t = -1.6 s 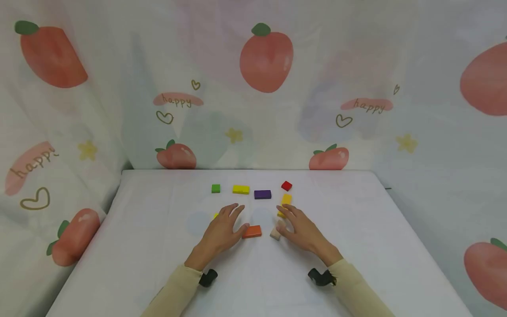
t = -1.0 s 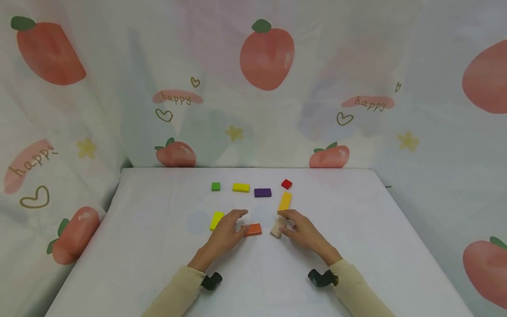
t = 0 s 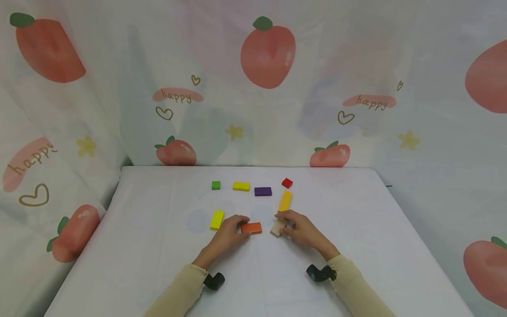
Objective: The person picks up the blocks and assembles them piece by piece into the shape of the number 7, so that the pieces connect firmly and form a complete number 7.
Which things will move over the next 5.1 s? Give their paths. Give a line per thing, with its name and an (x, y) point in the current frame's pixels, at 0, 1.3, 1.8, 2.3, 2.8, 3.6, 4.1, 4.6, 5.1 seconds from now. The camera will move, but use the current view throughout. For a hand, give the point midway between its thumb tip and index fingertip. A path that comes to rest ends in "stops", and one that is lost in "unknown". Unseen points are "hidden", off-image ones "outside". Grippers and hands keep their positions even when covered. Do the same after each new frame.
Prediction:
beige wooden block: (279, 227) (280, 227) (275, 226) (270, 225) (266, 223) stops
left hand: (259, 226) (260, 227) (257, 230) (257, 235) (258, 236) (259, 236) (259, 234) (255, 232) (254, 235)
right hand: (286, 222) (287, 227) (283, 227) (277, 225) (274, 223) (271, 223) (275, 220) (280, 217) (279, 218)

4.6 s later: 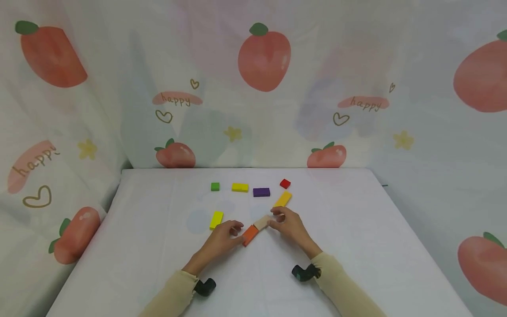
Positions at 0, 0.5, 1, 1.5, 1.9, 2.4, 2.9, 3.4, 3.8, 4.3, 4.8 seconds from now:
left hand: (254, 232) (253, 235) (254, 236) (254, 236) (257, 237) (259, 239) (261, 241) (261, 236) (265, 230) stops

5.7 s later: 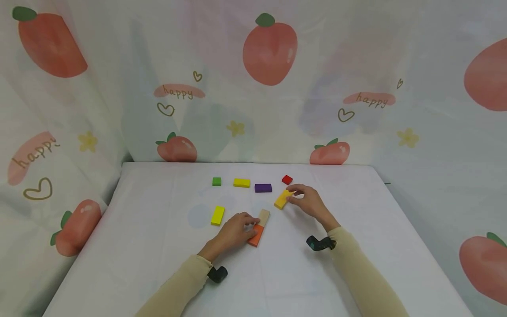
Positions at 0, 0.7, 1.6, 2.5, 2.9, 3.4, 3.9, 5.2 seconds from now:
purple rectangular block: (263, 188) (263, 188) (263, 188) (263, 189) (264, 188) (265, 188) (267, 189) (267, 197)
right hand: (295, 193) (288, 186) (276, 182) (273, 188) (273, 188) (274, 187) (276, 188) (277, 196)

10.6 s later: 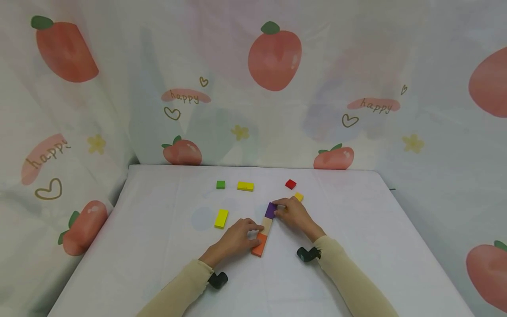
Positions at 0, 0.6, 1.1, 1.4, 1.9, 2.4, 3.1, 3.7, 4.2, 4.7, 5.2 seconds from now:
left hand: (271, 235) (273, 224) (276, 218) stops
right hand: (282, 207) (282, 208) (282, 207) (282, 207) (284, 207) (291, 204) (301, 202) (307, 199) (307, 200) (305, 203) (305, 204)

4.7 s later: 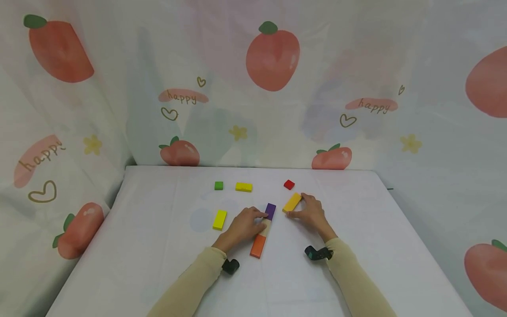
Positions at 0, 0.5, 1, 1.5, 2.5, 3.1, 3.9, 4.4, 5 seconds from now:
long golden-yellow block: (292, 203) (292, 204) (295, 203) (294, 199) (282, 194) (278, 194) stops
right hand: (304, 204) (303, 204) (305, 202) (304, 198) (292, 194) (288, 194) stops

